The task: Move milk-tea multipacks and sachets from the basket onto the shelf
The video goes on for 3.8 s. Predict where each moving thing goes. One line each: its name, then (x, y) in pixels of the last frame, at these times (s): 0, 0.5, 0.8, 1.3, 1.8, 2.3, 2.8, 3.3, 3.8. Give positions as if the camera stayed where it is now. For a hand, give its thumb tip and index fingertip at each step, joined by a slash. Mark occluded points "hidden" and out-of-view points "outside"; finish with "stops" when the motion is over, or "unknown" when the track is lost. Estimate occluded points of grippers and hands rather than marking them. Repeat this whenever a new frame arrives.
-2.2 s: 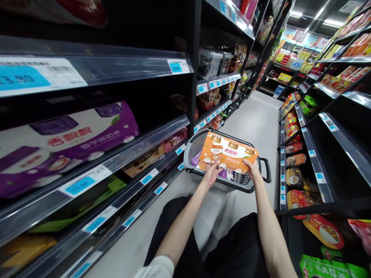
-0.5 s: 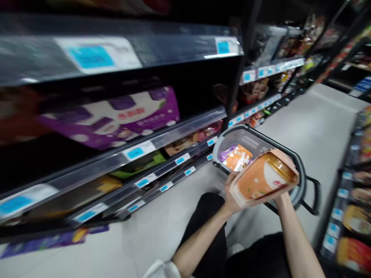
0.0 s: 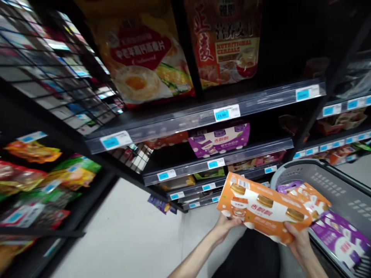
orange milk-tea multipack: (263, 208) (244, 210) (240, 216) (251, 216) (183, 193) (155, 160) (162, 150) (162, 144) (164, 142)
left hand: (242, 221)/(242, 207) (224, 223)/(225, 210) (232, 221)/(238, 191) (240, 235)/(244, 207) (176, 198)/(180, 182) (151, 170)/(156, 150) (162, 151)/(165, 138) (168, 151)/(164, 135) (167, 148)/(162, 133)
right hand: (283, 219)/(286, 208) (260, 213)/(268, 202) (255, 221)/(262, 205) (255, 231)/(261, 206) (265, 214)/(265, 201) (265, 214)/(261, 204) (265, 215)/(261, 205) (265, 215)/(261, 207) (265, 216)/(261, 208)

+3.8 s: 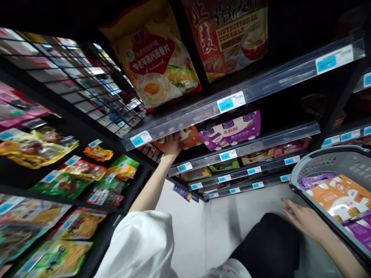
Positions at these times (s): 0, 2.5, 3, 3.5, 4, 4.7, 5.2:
orange milk-tea multipack: (341, 198) (336, 195) (335, 195) outside outside (348, 228) (325, 189)
left hand: (183, 144)/(177, 131) (321, 206)/(315, 205) (317, 207)/(311, 205) (325, 207)/(319, 206) (330, 206)/(326, 206) (324, 210)/(318, 196) (314, 189)/(301, 175)

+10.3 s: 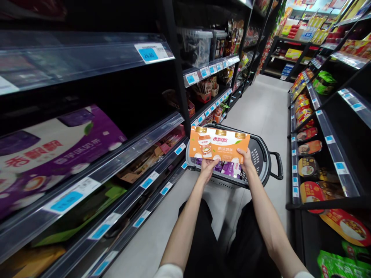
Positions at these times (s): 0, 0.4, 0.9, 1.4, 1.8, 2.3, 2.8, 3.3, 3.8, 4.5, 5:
orange milk-tea multipack: (219, 145) (219, 144) (222, 144) (228, 144) (229, 144) (229, 144) (229, 144) (229, 143) (228, 143) (228, 139) (232, 137)
left hand: (219, 159)/(214, 150) (219, 159)/(213, 149) (216, 157)/(208, 149) (207, 155)/(203, 152) (209, 155)/(204, 151) (210, 155)/(205, 152) (208, 154)/(206, 151) (207, 154)/(209, 152) (207, 154)/(209, 151) (243, 163)/(231, 149) (248, 159)/(235, 148)
right hand: (237, 150)/(239, 143) (237, 149)/(240, 143) (239, 150)/(243, 142) (246, 149)/(248, 142) (246, 150)/(249, 141) (246, 150)/(248, 142) (247, 149)/(249, 142) (247, 149)/(248, 142) (246, 149)/(247, 142) (245, 149)/(248, 144) (251, 148)/(253, 143)

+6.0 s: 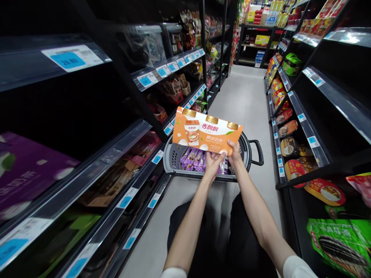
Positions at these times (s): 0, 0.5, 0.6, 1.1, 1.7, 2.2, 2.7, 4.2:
orange milk-tea multipack: (207, 132) (207, 132) (206, 132) (207, 133) (205, 135) (201, 137) (194, 148) (198, 147)
left hand: (225, 153)/(214, 144) (224, 153)/(213, 143) (225, 152)/(213, 144) (227, 154)/(214, 145) (225, 155)/(213, 146) (204, 152)/(194, 141) unknown
right hand: (227, 141)/(230, 136) (228, 141)/(230, 135) (228, 141)/(230, 136) (228, 142)/(231, 136) (227, 142)/(230, 135) (224, 143)/(222, 137) (208, 146)/(209, 141) (218, 145)/(218, 140)

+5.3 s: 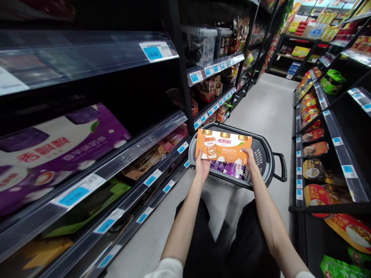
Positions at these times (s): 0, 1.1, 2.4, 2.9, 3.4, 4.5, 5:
orange milk-tea multipack: (223, 147) (220, 157) (243, 170) (242, 170) (226, 155) (175, 198) (173, 199)
left hand: (202, 148)/(204, 143) (190, 156)/(197, 153) (232, 185)/(223, 171) (233, 187)/(223, 171) (226, 176)/(214, 160) (190, 201)/(183, 180) unknown
right hand: (242, 149)/(242, 145) (237, 166)/(239, 145) unknown

